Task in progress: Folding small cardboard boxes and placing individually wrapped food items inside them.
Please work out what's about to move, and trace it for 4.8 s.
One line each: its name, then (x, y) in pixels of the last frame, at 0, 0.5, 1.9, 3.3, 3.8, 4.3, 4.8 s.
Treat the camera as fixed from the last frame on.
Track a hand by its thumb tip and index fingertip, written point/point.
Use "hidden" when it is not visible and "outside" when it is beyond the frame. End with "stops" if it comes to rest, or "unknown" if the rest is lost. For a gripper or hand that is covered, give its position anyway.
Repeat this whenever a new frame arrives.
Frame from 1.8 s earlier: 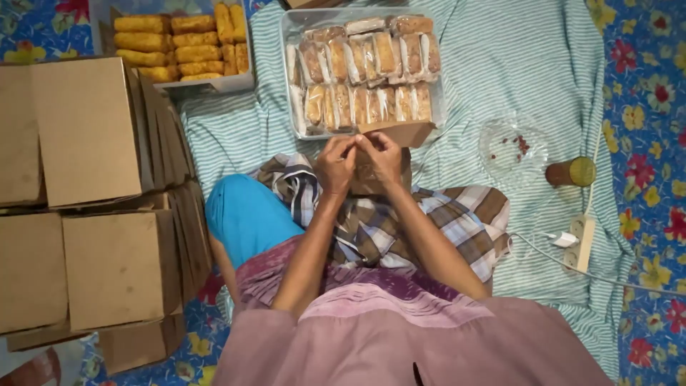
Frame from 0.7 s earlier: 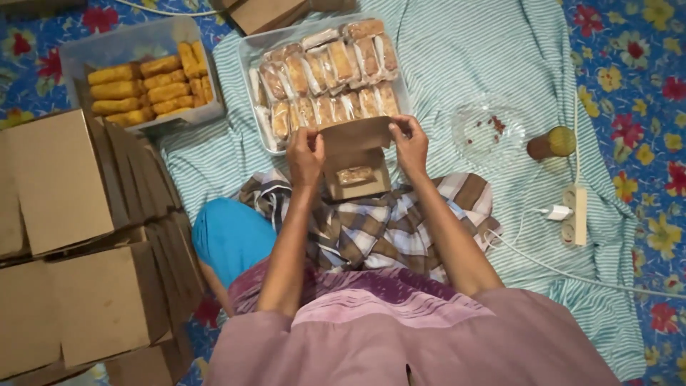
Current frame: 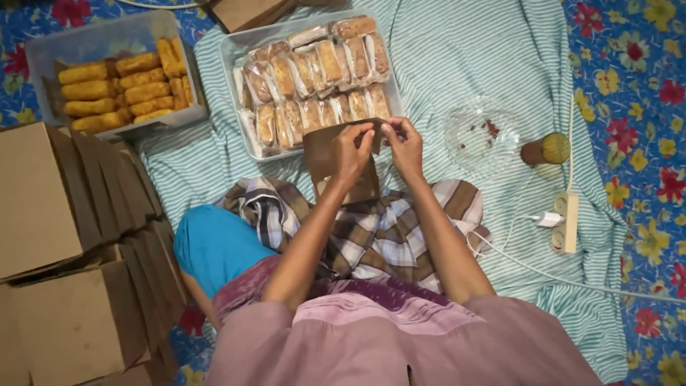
right hand: (385, 126)/(387, 120) (385, 123)/(383, 124) (377, 136)/(376, 127) stops

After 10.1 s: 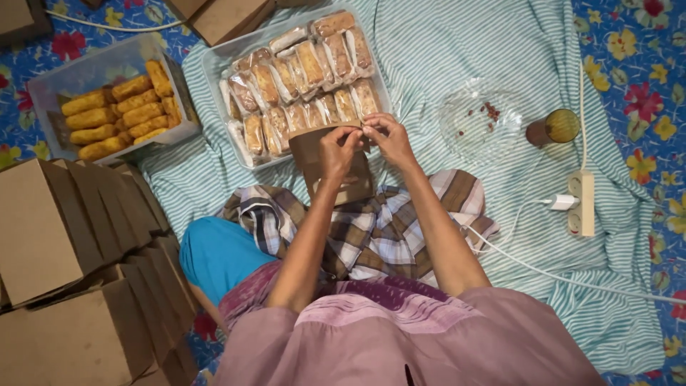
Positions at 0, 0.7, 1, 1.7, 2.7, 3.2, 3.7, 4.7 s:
left hand: (358, 134)/(358, 130) (357, 131)/(355, 128) (360, 131)/(358, 128) (356, 131)/(354, 129) (360, 128)/(361, 130) (312, 155)/(309, 156) (293, 143)/(289, 137) (309, 192)/(309, 190)
right hand: (363, 129)/(363, 124) (358, 133)/(366, 117) (360, 130)/(363, 124) (360, 134)/(360, 120) (364, 133)/(362, 120) (359, 136)/(365, 113) (362, 132)/(365, 125) (375, 162)/(377, 163)

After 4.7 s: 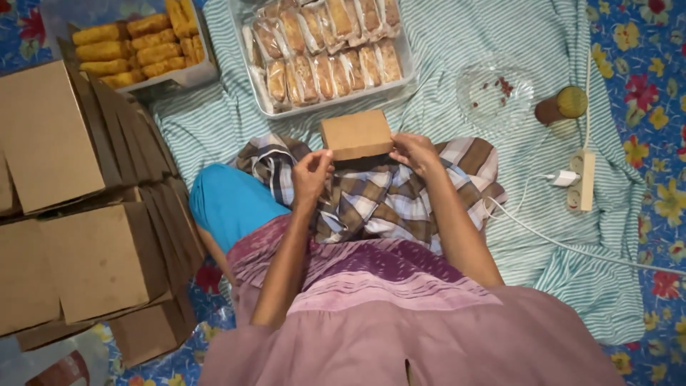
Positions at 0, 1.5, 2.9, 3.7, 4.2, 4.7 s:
small brown cardboard box: (357, 137) (350, 125) (357, 143) stops
left hand: (329, 154)/(328, 153) (318, 97)/(315, 93) (334, 154)/(327, 133) (333, 166)/(333, 155) (334, 160)/(334, 152) (335, 160)/(331, 157)
right hand: (394, 133)/(394, 136) (387, 86)/(386, 93) (390, 141)/(393, 130) (389, 165)/(384, 142) (381, 161)/(380, 141) (379, 161)/(379, 143)

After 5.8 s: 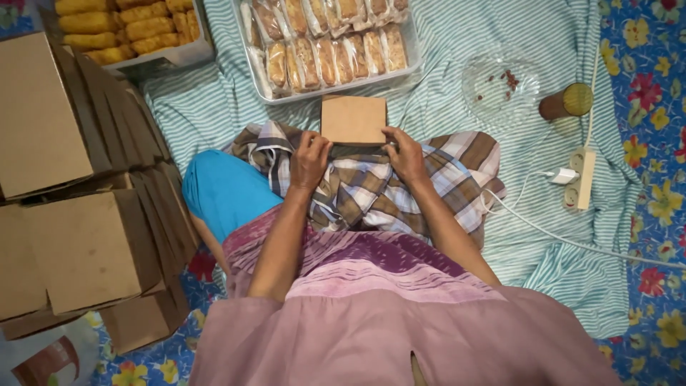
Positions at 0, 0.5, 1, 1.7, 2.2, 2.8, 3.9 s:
small brown cardboard box: (354, 123) (353, 124) (354, 122) (350, 118) (352, 122) (355, 130) (227, 168)
left hand: (332, 142)/(327, 145) (330, 144)/(327, 146) (329, 142)/(326, 144) (326, 135)/(318, 123) (332, 142)/(320, 123) (333, 156)/(315, 132) (217, 216)/(189, 195)
right hand: (383, 148)/(381, 128) (380, 148)/(380, 132) (381, 147)/(381, 132) (372, 134)/(384, 107) (369, 141)/(381, 112) (383, 134)/(393, 105) (396, 119)/(378, 109)

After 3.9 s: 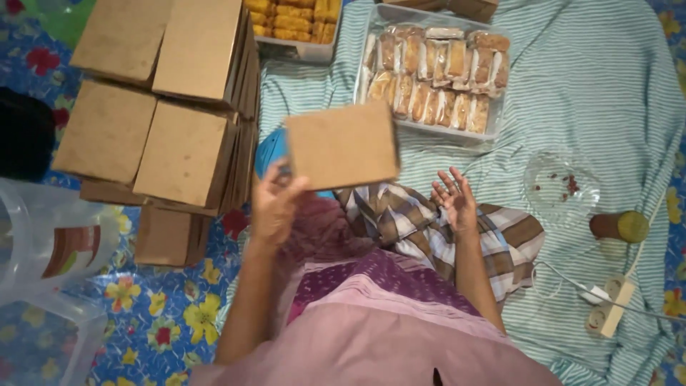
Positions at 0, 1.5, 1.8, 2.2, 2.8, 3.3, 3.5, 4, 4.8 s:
small brown cardboard box: (342, 146) (151, 236) stops
left hand: (308, 180)/(293, 155) (150, 252)/(134, 261) (157, 253)/(149, 261) (252, 238)/(253, 256) (455, 238)/(475, 209) (415, 154)/(452, 151) (482, 245)/(526, 170) (415, 167)/(451, 140) (419, 149)/(424, 124)
right hand: (468, 180)/(453, 167) (455, 171)/(441, 164) (451, 173)/(439, 165) (459, 175)/(448, 196) (470, 191)/(435, 169) (420, 175)/(434, 133) (481, 160)/(486, 139) (404, 214)/(429, 140) (550, 203)/(485, 137)

